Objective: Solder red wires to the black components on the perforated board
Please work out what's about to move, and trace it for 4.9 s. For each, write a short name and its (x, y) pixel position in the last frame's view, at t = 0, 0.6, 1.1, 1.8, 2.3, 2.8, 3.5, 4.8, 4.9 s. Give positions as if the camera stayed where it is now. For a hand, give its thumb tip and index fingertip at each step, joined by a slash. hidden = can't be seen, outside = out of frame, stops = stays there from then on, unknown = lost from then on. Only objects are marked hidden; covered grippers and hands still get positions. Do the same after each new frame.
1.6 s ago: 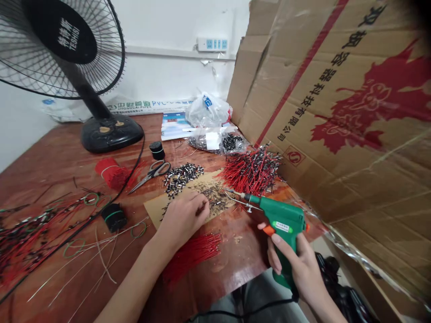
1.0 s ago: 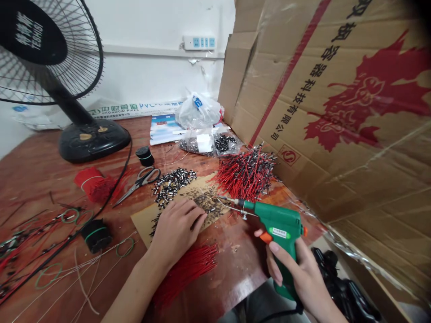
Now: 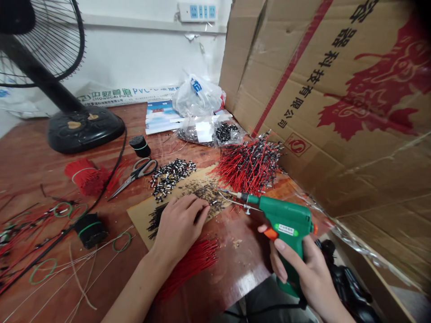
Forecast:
right hand: (277, 241)/(268, 230) (276, 240)/(266, 228) (278, 243)/(272, 244) (278, 245)/(275, 251) (277, 243)/(276, 250) stops

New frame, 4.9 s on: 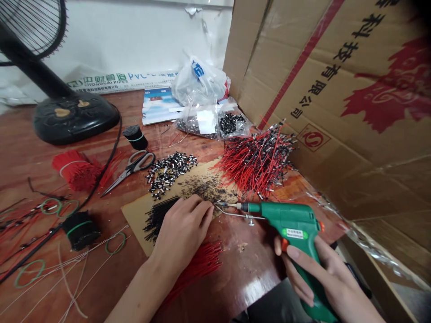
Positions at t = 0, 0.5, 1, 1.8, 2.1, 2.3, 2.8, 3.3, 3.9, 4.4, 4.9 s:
green soldering gun: (291, 226) (313, 231) (370, 241) (360, 239) (397, 263) hidden (229, 117) (195, 145) (175, 155) stops
small black component with red and black leads: (215, 204) hidden hidden (267, 128) hidden hidden hidden hidden hidden hidden hidden
small black and silver component: hidden hidden hidden hidden hidden (156, 181) (164, 186) (165, 186) (163, 184) (162, 183) (160, 186)
left hand: (211, 209)/(211, 210) (210, 209)/(211, 212) (205, 204)/(205, 206) (264, 137)/(262, 129) (148, 180)/(139, 189) (153, 187)/(153, 180) (162, 189)/(165, 186) (164, 189)/(165, 187) (158, 193)/(159, 185) (159, 193)/(164, 180) (158, 192)/(156, 185)
right hand: (289, 251)/(288, 256) (302, 247)/(289, 234) (330, 245)/(323, 215) (343, 247)/(317, 216) (365, 269)/(343, 225) unknown

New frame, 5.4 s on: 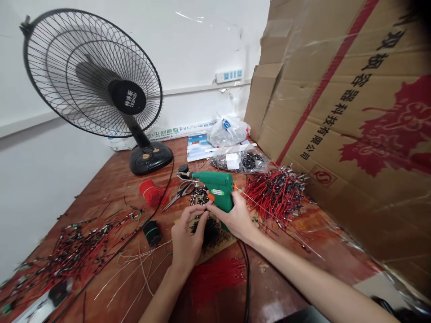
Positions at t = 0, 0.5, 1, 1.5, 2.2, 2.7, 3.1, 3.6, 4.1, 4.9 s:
green soldering gun: (218, 188) (216, 185) (242, 190) (324, 234) (320, 236) (300, 240) (299, 241) (306, 233) (264, 213) (310, 233)
small black and silver component: (207, 207) (205, 209) (229, 222) (232, 225) (234, 222) hidden hidden hidden hidden hidden
short black wire: hidden hidden hidden hidden hidden hidden (209, 228) (239, 236) (249, 248) (225, 219)
left hand: (207, 215)/(203, 209) (204, 215)/(200, 208) (227, 226)/(228, 223) (232, 226)/(232, 229) (232, 225)/(231, 222) (205, 233)/(205, 234) (207, 233)/(205, 238) (231, 242)/(236, 238) (249, 253)/(253, 259) (227, 224)/(226, 227)
right hand: (209, 205)/(215, 196) (206, 208)/(213, 194) (237, 213)/(240, 198) (315, 253)/(304, 239) (320, 254)/(300, 232) (299, 256)/(284, 239) (297, 257)/(283, 241) (292, 252)/(286, 238) (249, 243)/(256, 230) (308, 252)/(293, 236)

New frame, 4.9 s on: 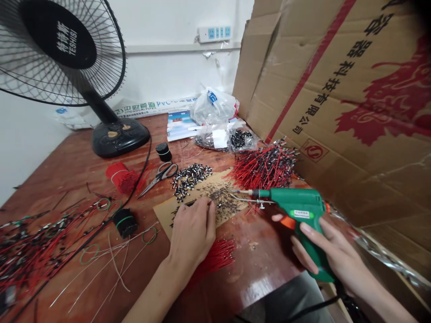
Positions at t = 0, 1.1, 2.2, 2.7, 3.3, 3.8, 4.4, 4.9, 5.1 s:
green soldering gun: (300, 209) (300, 212) (295, 222) (297, 224) stops
short black wire: (211, 202) (221, 210) hidden hidden hidden hidden hidden hidden hidden
left hand: (213, 207)/(212, 210) (227, 207)/(225, 206) (218, 212)/(221, 212) (219, 211)/(221, 216) stops
right hand: (299, 228)/(281, 213) (298, 229)/(283, 224) (292, 237)/(285, 240) (291, 242)/(285, 240) (290, 244)/(290, 247) stops

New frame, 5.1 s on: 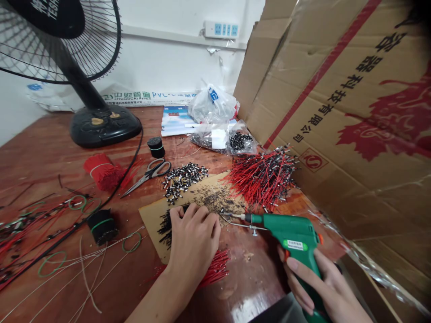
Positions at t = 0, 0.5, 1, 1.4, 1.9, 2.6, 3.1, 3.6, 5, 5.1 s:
green soldering gun: (292, 238) (294, 240) (294, 240) (293, 239) (296, 240) (363, 243) (359, 242) (368, 246) (368, 248) (366, 249)
left hand: (215, 217)/(217, 224) (215, 217)/(216, 224) (216, 218)/(217, 225) (216, 219)/(218, 226) (217, 217)/(218, 225) (217, 214)/(220, 217) (220, 213)/(221, 213) (221, 222)/(224, 218) (208, 246)/(217, 235) (213, 240)/(221, 231)
right hand: (288, 259)/(283, 261) (289, 261)/(283, 261) (289, 262)/(285, 266) (288, 259)/(285, 266) (290, 262)/(283, 259) (337, 248)/(326, 230) (337, 251)/(328, 225) (343, 254)/(341, 230) (343, 253)/(336, 234) (340, 253)/(334, 233)

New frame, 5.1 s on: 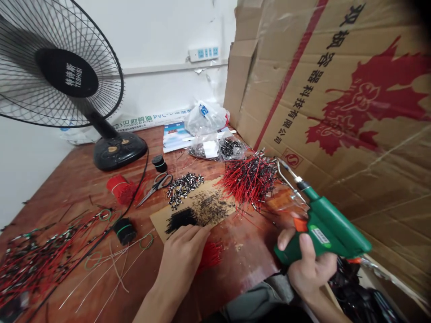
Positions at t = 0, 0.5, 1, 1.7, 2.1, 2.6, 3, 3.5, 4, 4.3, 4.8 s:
green soldering gun: (323, 231) (323, 231) (321, 248) (277, 220) (278, 220) (278, 220) (276, 219) (282, 222) (274, 220) stops
short red wire: (209, 232) hidden hidden hidden hidden hidden hidden (209, 223) stops
left hand: (207, 235)/(212, 228) (216, 224)/(217, 225) (214, 224)/(218, 222) (212, 223)/(215, 220) (212, 222)/(215, 220) (215, 224)/(217, 223) (214, 221)/(216, 220) (210, 219)/(213, 220) stops
right hand: (303, 236)/(302, 221) (301, 236)/(305, 220) (302, 253)/(291, 230) (270, 232)/(264, 214) (270, 230)/(263, 216) (268, 230)/(260, 219) (267, 231)/(261, 221) (273, 238)/(267, 219) (269, 234)/(259, 222) (269, 234)/(265, 220) (271, 234)/(265, 226)

